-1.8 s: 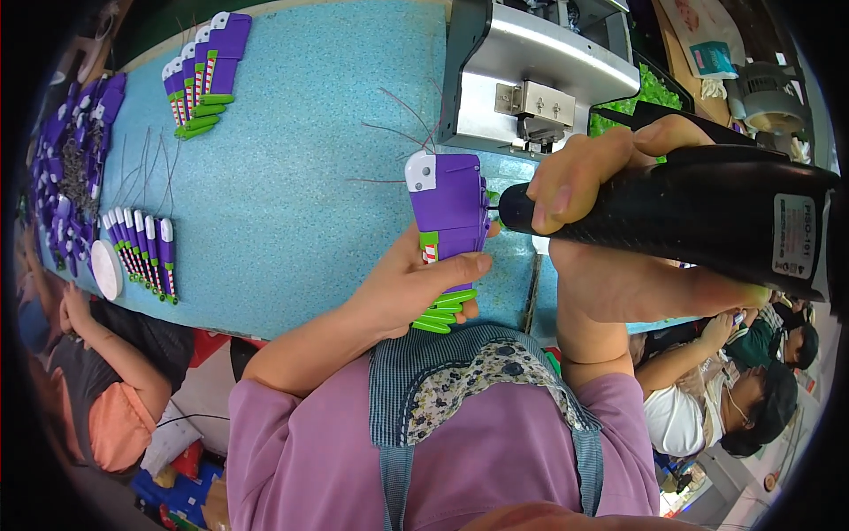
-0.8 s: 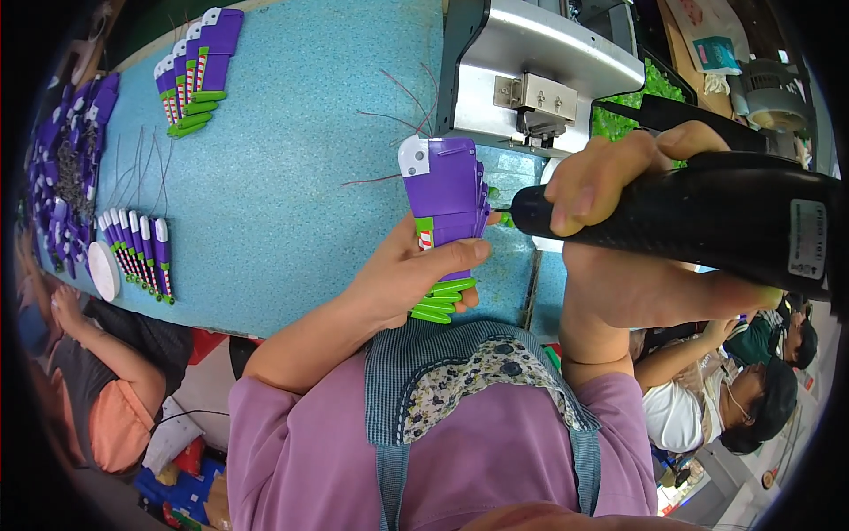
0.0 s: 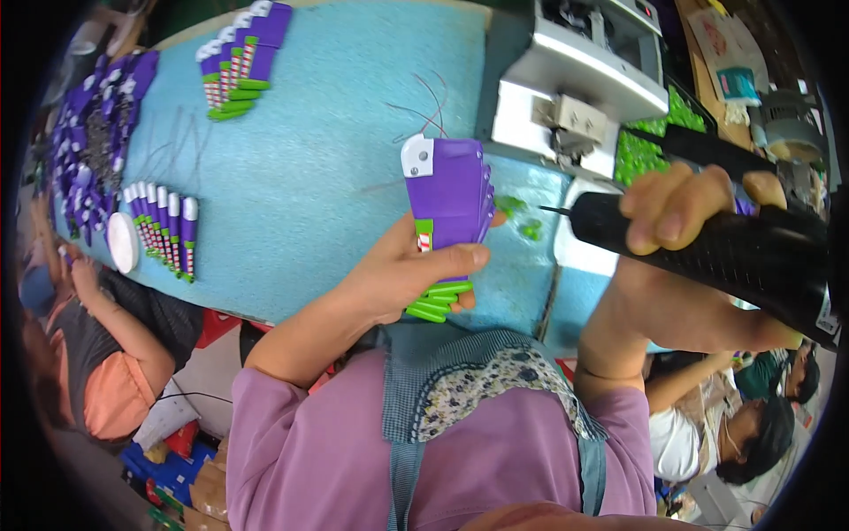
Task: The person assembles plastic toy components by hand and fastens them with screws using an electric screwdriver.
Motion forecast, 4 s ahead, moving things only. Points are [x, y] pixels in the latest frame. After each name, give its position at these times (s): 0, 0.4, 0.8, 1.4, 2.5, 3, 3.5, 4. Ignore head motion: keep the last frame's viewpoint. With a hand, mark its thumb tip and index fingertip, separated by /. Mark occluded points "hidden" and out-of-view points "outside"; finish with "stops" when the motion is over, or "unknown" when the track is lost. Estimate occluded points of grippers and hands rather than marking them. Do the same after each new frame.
black electric screwdriver: [710, 252] [666, 233] [669, 225] [671, 216] [671, 203] [673, 209] [659, 210] [657, 219]
bunch of purple and green toy parts: [444, 223] outside outside hidden hidden hidden hidden hidden
left hand: [492, 245]/[488, 215] outside outside [455, 179]/[459, 163] [492, 201]/[493, 189] [486, 215]/[485, 204] [563, 27]/[561, 16] [270, 60]/[212, 65]
right hand: [785, 357]/[754, 145] [692, 303]/[652, 166] [696, 296]/[651, 172] [694, 280]/[633, 148] [689, 265]/[624, 143] [688, 270]/[622, 146] [682, 268]/[625, 148] [685, 274]/[639, 155]

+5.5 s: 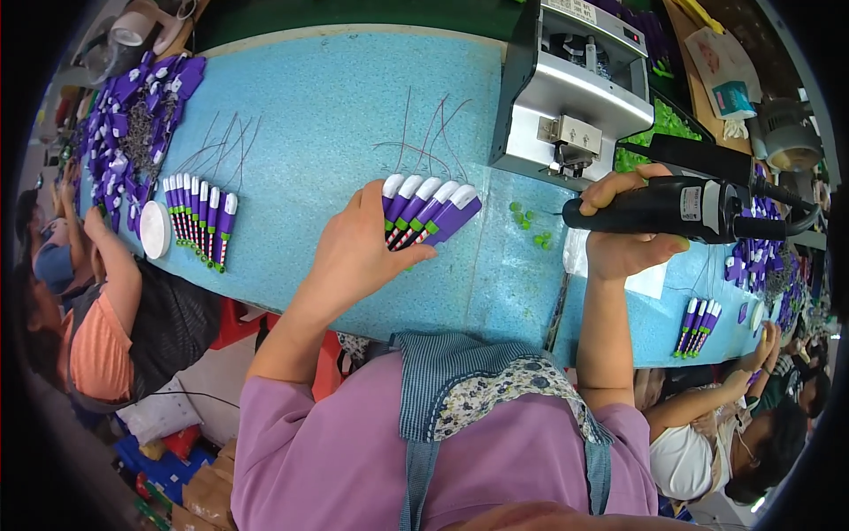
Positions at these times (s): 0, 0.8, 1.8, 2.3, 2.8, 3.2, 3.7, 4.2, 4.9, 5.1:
black electric screwdriver: [657, 208] [720, 224] [682, 243] [698, 201] [665, 227] [694, 171] [652, 211] [693, 160] [636, 217] [652, 213]
bunch of purple and green toy parts: [422, 220] [462, 251] [491, 266] [500, 264] [496, 263] [504, 267] stops
left hand: [423, 251]/[387, 200] [474, 276]/[457, 222] [522, 286]/[519, 246] [526, 283]/[525, 242] [525, 283]/[525, 245] [531, 286]/[531, 249] [530, 288]/[528, 251] [533, 284]/[529, 245] [535, 291]/[531, 252] [535, 289]/[525, 248]
right hand: [688, 253]/[637, 158] [772, 315]/[733, 146] [744, 340]/[674, 167] [775, 297]/[703, 112] [742, 301]/[648, 147] [779, 274]/[703, 101] [736, 278]/[625, 140] [779, 274]/[702, 93] [720, 285]/[605, 147] [745, 289]/[638, 135]

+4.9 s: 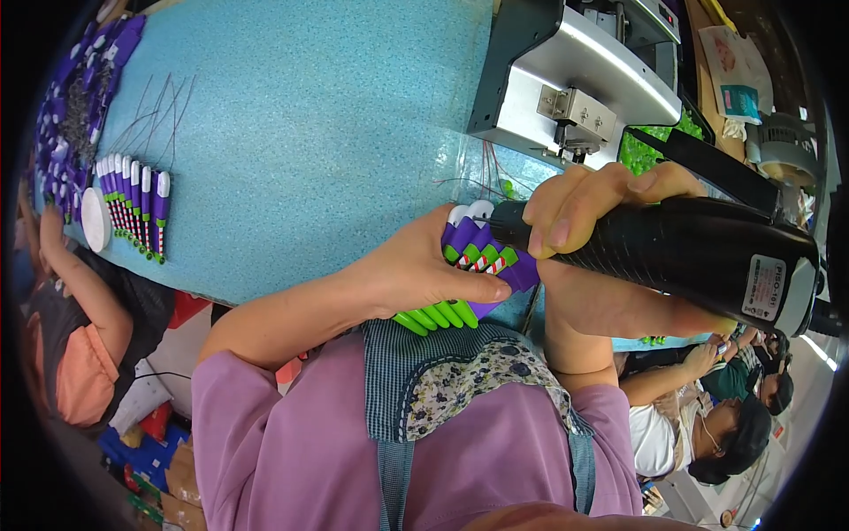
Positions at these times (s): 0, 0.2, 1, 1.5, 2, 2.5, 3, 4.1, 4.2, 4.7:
black electric screwdriver: [663, 250] [684, 251] [652, 255] [713, 301] [690, 338] [727, 291] [704, 255] [614, 163] [607, 162] [707, 219]
bunch of purple and green toy parts: [474, 265] [480, 263] [477, 268] [480, 249] [480, 236] [477, 234] [473, 233] [475, 255] [471, 254] [445, 235]
left hand: [515, 294]/[510, 241] [514, 290]/[503, 234] [518, 299]/[509, 237] [507, 274]/[483, 214] [503, 274]/[481, 203] [499, 268]/[475, 212] [497, 266]/[481, 217] [491, 300]/[501, 275] [487, 295]/[496, 282] [472, 268]/[484, 247]
right hand: [732, 341]/[644, 154] [754, 351]/[697, 158] [716, 351]/[625, 168] [759, 413]/[777, 246] [709, 434]/[694, 244] [748, 396]/[706, 174] [748, 352]/[666, 151] [528, 233]/[565, 136] [522, 233]/[560, 136] [712, 260]/[670, 144]

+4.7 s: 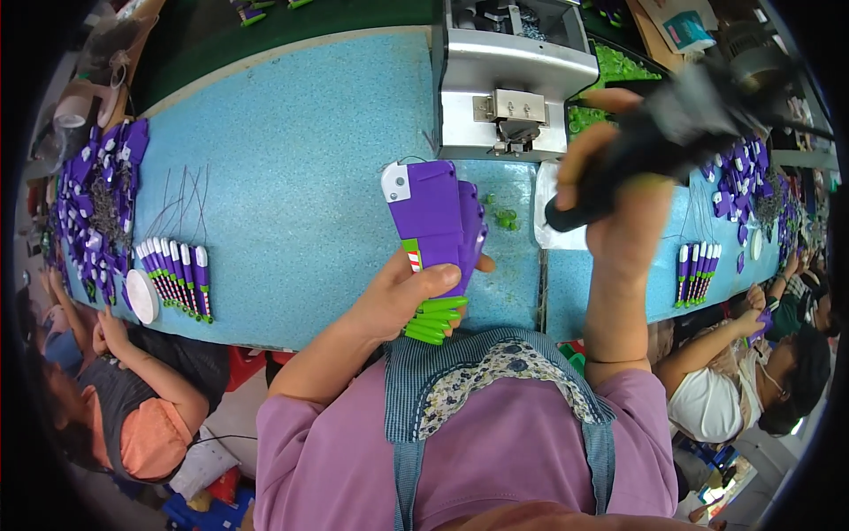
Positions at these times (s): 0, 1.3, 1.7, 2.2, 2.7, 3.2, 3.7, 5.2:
black electric screwdriver: [643, 149] [642, 168] [660, 106] [656, 174] [656, 123] [643, 161] [649, 120] [619, 151]
bunch of purple and green toy parts: [434, 247] [464, 248] [460, 242] [458, 242] [459, 239] [447, 237] stops
left hand: [460, 268]/[474, 250] [480, 269]/[467, 237] [479, 260]/[473, 230] [478, 260]/[468, 229] [477, 258]/[467, 224] [470, 252]/[461, 218] [468, 254]/[460, 219] [466, 249]/[467, 222]
right hand: [648, 182]/[593, 99] [764, 289]/[615, 55] [788, 217]/[657, 19] [755, 275]/[639, 82] [789, 221]/[651, 19] [769, 257]/[621, 72] [768, 227]/[625, 39] [744, 229]/[562, 74]

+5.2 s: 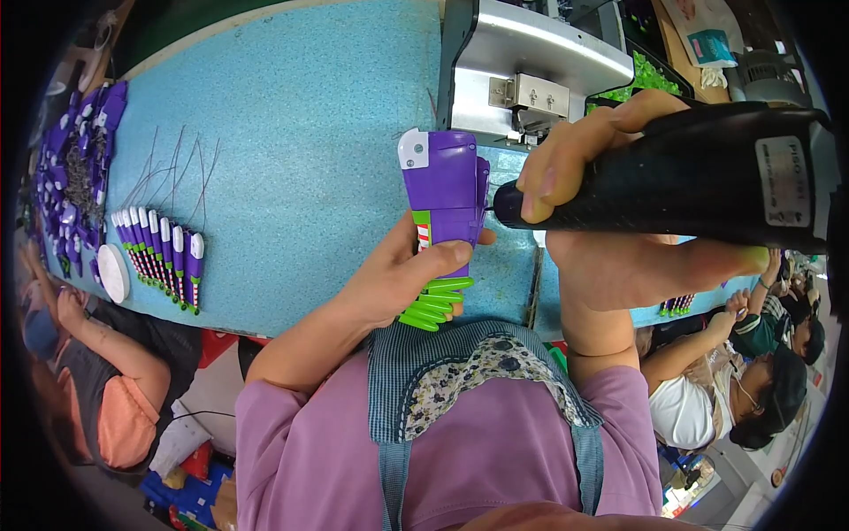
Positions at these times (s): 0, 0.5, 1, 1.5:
black electric screwdriver: [670, 183] [676, 170] [682, 177] [650, 166]
right hand: [767, 285]/[626, 85] [777, 282]/[662, 71] [776, 271]/[668, 86] [735, 254]/[567, 99]

